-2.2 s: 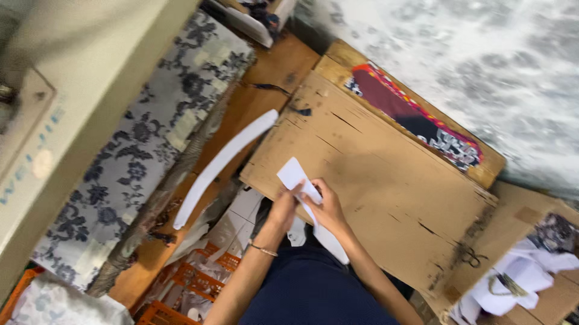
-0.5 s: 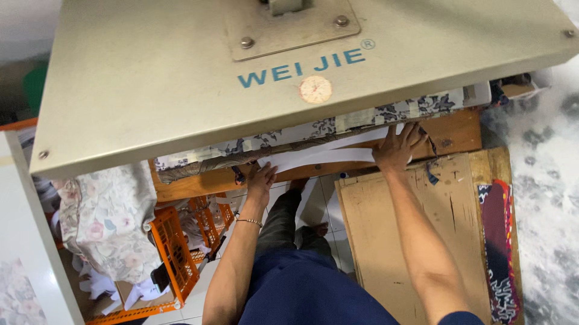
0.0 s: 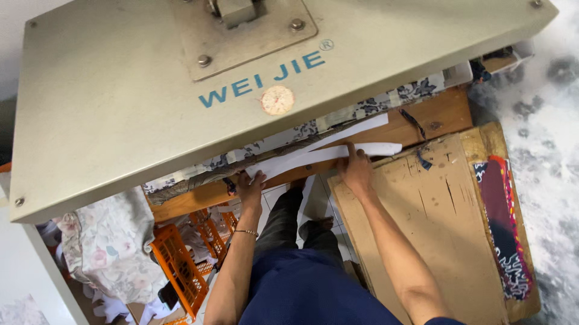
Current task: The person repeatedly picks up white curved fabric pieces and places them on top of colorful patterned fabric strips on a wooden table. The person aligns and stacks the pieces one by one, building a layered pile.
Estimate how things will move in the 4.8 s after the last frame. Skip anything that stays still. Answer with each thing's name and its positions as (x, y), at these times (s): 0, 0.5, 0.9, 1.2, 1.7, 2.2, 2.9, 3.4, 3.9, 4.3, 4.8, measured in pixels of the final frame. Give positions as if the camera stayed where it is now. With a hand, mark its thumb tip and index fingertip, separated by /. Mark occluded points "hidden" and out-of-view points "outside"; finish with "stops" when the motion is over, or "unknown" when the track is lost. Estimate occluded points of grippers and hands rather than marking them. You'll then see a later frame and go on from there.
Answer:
wide white collar interfacing pieces: (317, 144) (314, 148) (336, 149) stops
maroon and navy patterned fabric strip: (502, 230) (502, 230) (502, 230) (502, 230) (485, 238) (487, 244) (513, 261) (514, 273) (465, 264) (463, 255) (464, 256)
left hand: (261, 175)/(255, 173) (257, 174)/(232, 172) (348, 185)/(342, 178) (443, 213)/(442, 194) (474, 227)/(476, 205) (477, 229)/(480, 205) (550, 236)/(539, 235) outside (481, 206)/(482, 187) (478, 194)/(481, 182) (478, 195)/(479, 183)
right hand: (340, 160)/(349, 140) (359, 156)/(369, 137) (430, 203)/(451, 195) (518, 253)/(523, 253) (509, 199)/(522, 197) (517, 202)/(523, 201) (552, 250)/(564, 253) outside (510, 324)/outside outside outside

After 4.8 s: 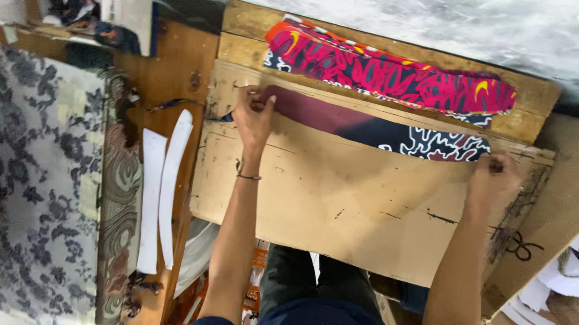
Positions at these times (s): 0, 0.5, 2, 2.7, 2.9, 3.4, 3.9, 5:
white curved interfacing strip: hidden (156, 200) (161, 179) (162, 222) (187, 182) (369, 155) (370, 131) (370, 129)
left hand: (275, 97)/(259, 90) (181, 155)/(158, 146) (169, 152)/(165, 152) (119, 210)/(108, 203) (135, 154)/(91, 145) (289, 120)/(275, 108) (286, 97)/(278, 97) (275, 94)/(269, 93)
right hand: (487, 166)/(487, 162) (480, 178)/(488, 178) (460, 178)/(465, 179) (173, 258)/(179, 237) (270, 241)/(276, 237) (463, 176)/(464, 180) (466, 148)/(470, 147) (486, 146)/(485, 151)

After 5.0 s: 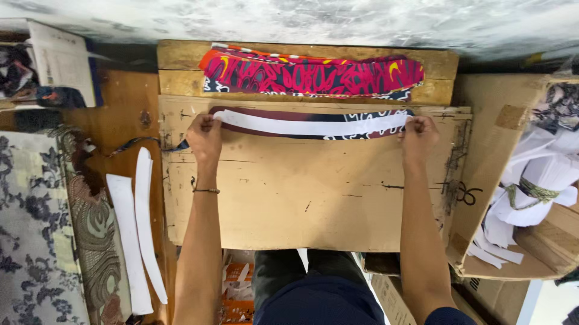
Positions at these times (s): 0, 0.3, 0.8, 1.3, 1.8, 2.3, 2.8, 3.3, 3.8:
left hand: (218, 119)/(213, 119) (216, 117)/(215, 120) (214, 115)/(212, 118) (218, 114)/(216, 118) (255, 137)/(238, 125) (306, 152)/(286, 127) (366, 171)/(360, 137) (371, 174)/(361, 136) (371, 179)/(360, 139)
right hand: (411, 118)/(411, 122) (409, 118)/(409, 123) (404, 123)/(405, 124) (410, 121)/(415, 123) (377, 144)/(394, 126) (390, 138)/(404, 126) (405, 121)/(406, 117) (478, 117)/(500, 106) (407, 124)/(409, 121)

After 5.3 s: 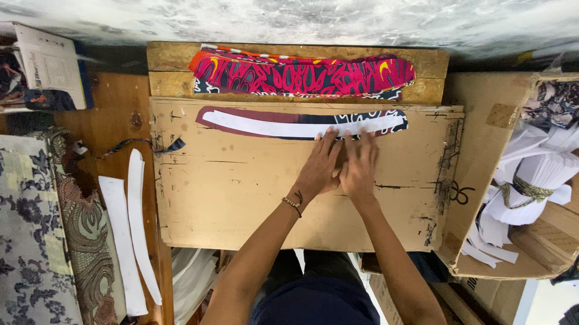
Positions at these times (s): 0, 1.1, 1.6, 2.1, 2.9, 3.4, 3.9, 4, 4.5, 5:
magenta patterned fabric strip: (304, 75) (304, 75) (304, 75) (304, 75) (304, 75) (304, 73) (311, 77) (310, 74) (324, 73) (343, 161)
left hand: (338, 174)/(340, 140) (339, 168)/(337, 138) (340, 168)/(336, 139) (339, 161)/(334, 138) (242, 156)/(224, 138) (221, 167)/(205, 149) (200, 131)/(194, 125) (213, 106)/(213, 101) (293, 106)/(289, 99) (243, 173)/(235, 181)
right hand: (348, 159)/(349, 132) (349, 135)/(352, 130) (360, 130)/(361, 123) (370, 147)/(380, 122) (310, 136)/(319, 118) (220, 77)/(217, 64) (235, 71)/(232, 69) (237, 82)/(233, 79) (307, 123)/(285, 119) (461, 135)/(457, 128)

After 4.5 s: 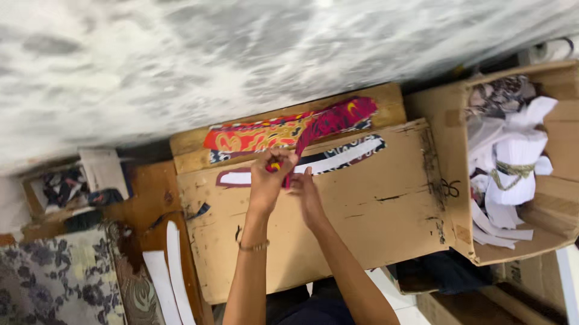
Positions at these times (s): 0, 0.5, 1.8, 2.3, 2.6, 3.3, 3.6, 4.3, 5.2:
magenta patterned fabric strip: (312, 129) (346, 193) (316, 186) (316, 188) (308, 191) (312, 189) (311, 189) (307, 189) (287, 198)
left hand: (294, 159)/(290, 154) (266, 220)/(261, 227) (237, 192)/(231, 194) (236, 191)/(231, 193) (275, 196)/(257, 186) (295, 197)/(278, 182) (293, 197)/(276, 183) (274, 202)/(255, 192) (266, 207)/(245, 197)
right hand: (308, 169)/(290, 169) (432, 151)/(428, 146) (389, 166)/(392, 162) (393, 165)/(401, 157) (354, 183)/(364, 163) (345, 185)/(346, 168) (343, 185)/(344, 168) (352, 196)/(358, 179) (298, 170)/(298, 159)

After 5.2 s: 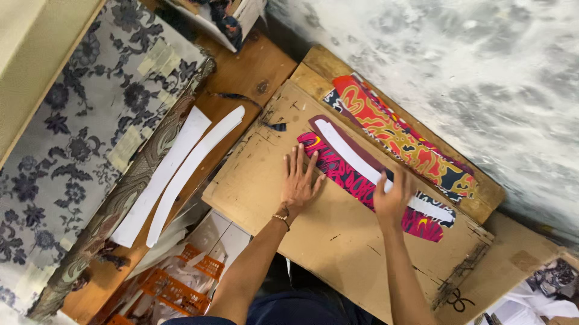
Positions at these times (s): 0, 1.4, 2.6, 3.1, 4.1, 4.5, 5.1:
white curved interfacing strip: (188, 169) (153, 173) (157, 174) (158, 173) (154, 172) (132, 191) (257, 172)
left hand: (323, 175)/(315, 151) (198, 142)/(192, 137) (201, 140)/(193, 130) (202, 142)/(196, 132) (196, 140)/(196, 135) (187, 165)/(188, 160) (236, 131)/(239, 128)
right hand: (383, 175)/(394, 167) (269, 204)/(272, 197) (264, 213)/(267, 206) (260, 212)/(264, 206) (234, 183)/(233, 179) (204, 202)/(210, 178) (318, 246)/(316, 248)

